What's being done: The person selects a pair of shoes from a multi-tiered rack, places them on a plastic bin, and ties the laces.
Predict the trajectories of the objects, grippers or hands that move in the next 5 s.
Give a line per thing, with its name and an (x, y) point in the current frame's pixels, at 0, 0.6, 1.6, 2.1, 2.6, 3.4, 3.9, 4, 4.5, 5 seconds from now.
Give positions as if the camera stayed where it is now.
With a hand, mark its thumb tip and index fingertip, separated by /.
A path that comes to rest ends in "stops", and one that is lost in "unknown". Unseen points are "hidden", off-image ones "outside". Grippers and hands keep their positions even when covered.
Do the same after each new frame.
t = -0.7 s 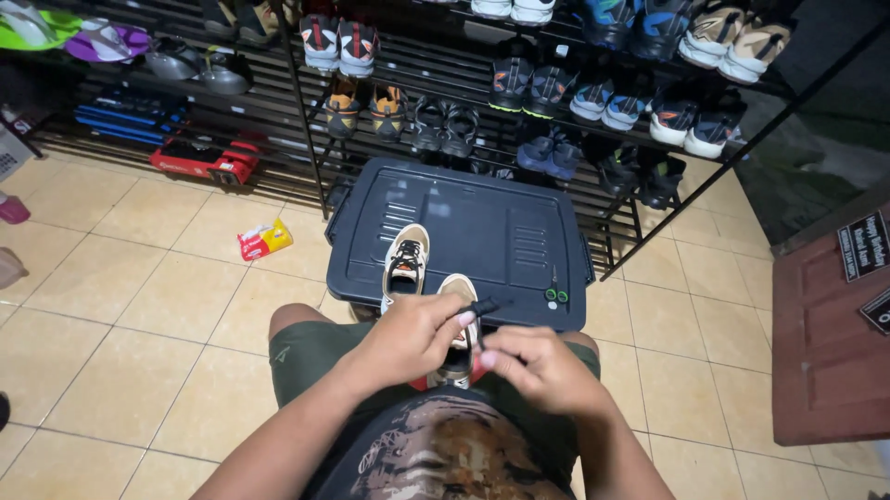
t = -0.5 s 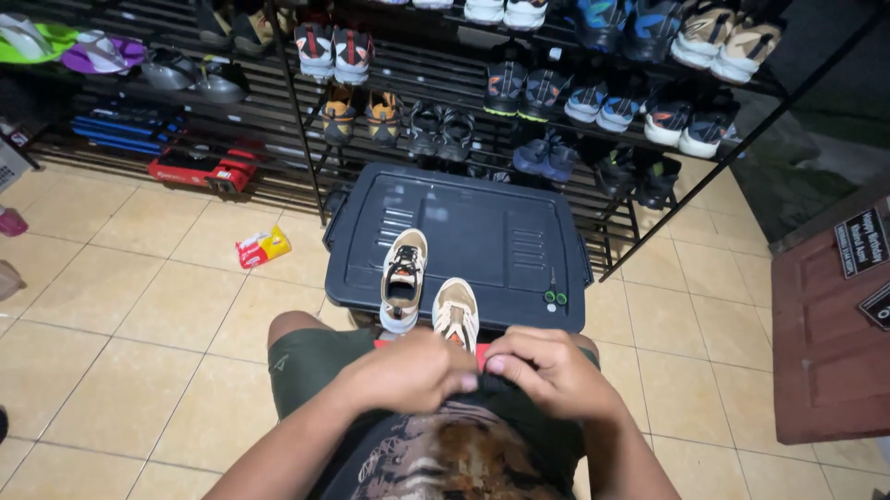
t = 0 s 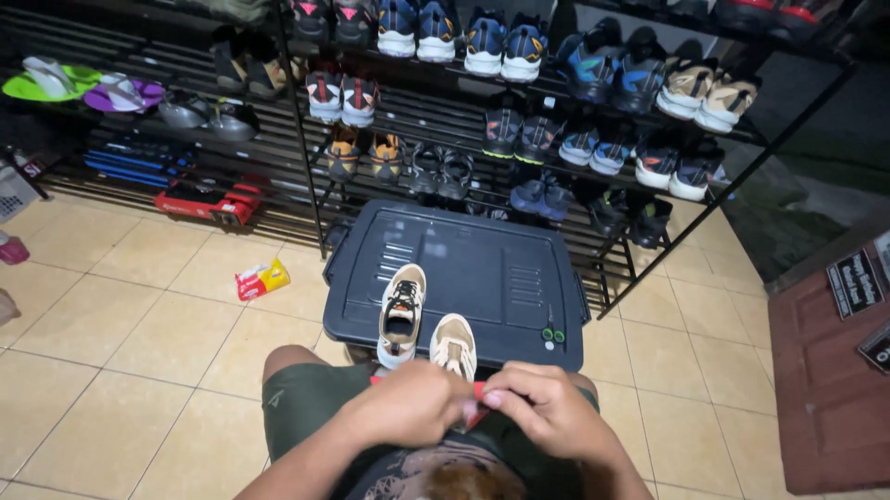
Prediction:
black shoelace bundle: (484, 421) (499, 420) (482, 374) (494, 356) (505, 360) (499, 347) (491, 397) (487, 406) (477, 353) (476, 350)
left hand: (466, 409)/(464, 425) (478, 427)/(456, 426) (483, 362)/(458, 370) (474, 363)/(453, 375) (484, 368)/(479, 386) (472, 348)/(473, 346) (471, 394)/(479, 385) (469, 403)/(476, 395) (465, 372)/(472, 356) (460, 369)/(467, 362)
right hand: (491, 393)/(483, 401) (498, 386)/(492, 396) (479, 386)/(485, 391) (492, 399)/(478, 385) (497, 372)/(486, 355) (482, 367)/(477, 369) (481, 376)/(473, 379) (475, 378)/(467, 381) (471, 373)/(468, 378) (475, 372)/(476, 366)

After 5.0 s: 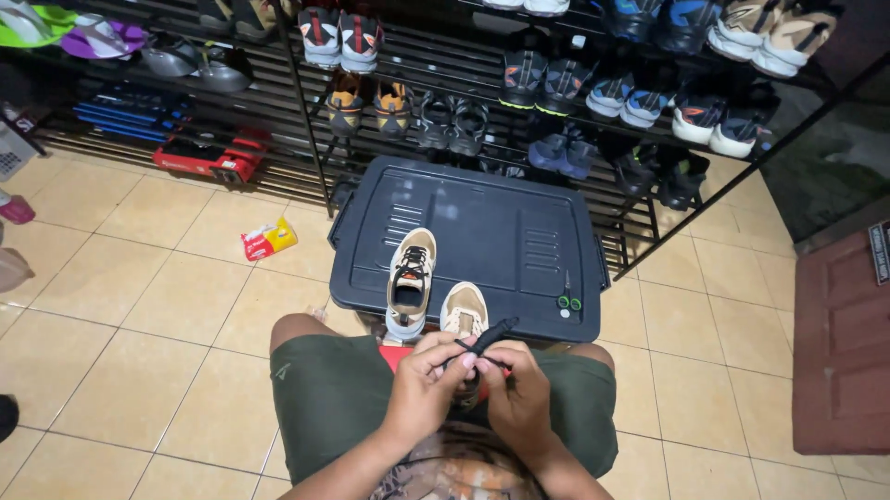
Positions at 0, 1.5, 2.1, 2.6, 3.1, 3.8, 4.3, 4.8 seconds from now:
black shoelace bundle: (488, 339) (482, 353) (469, 384) (514, 377) (531, 381) hidden hidden hidden
beige sneaker without laces: (463, 319) (463, 319) (463, 319) (465, 326) (464, 338) (464, 333) (459, 330) (452, 263)
left hand: (470, 359)/(478, 349) (467, 366)/(473, 362) (438, 357)/(443, 359) (456, 373)/(450, 354) (462, 337)/(463, 334) (460, 320)/(462, 314) (409, 345)/(401, 311) (423, 328)/(413, 292)
right hand: (487, 364)/(488, 357) (486, 370)/(473, 363) (478, 388)/(470, 381) (510, 390)/(512, 366) (522, 383)/(528, 371) (464, 359)/(461, 347) (446, 410)/(451, 388) (448, 331)/(450, 324)

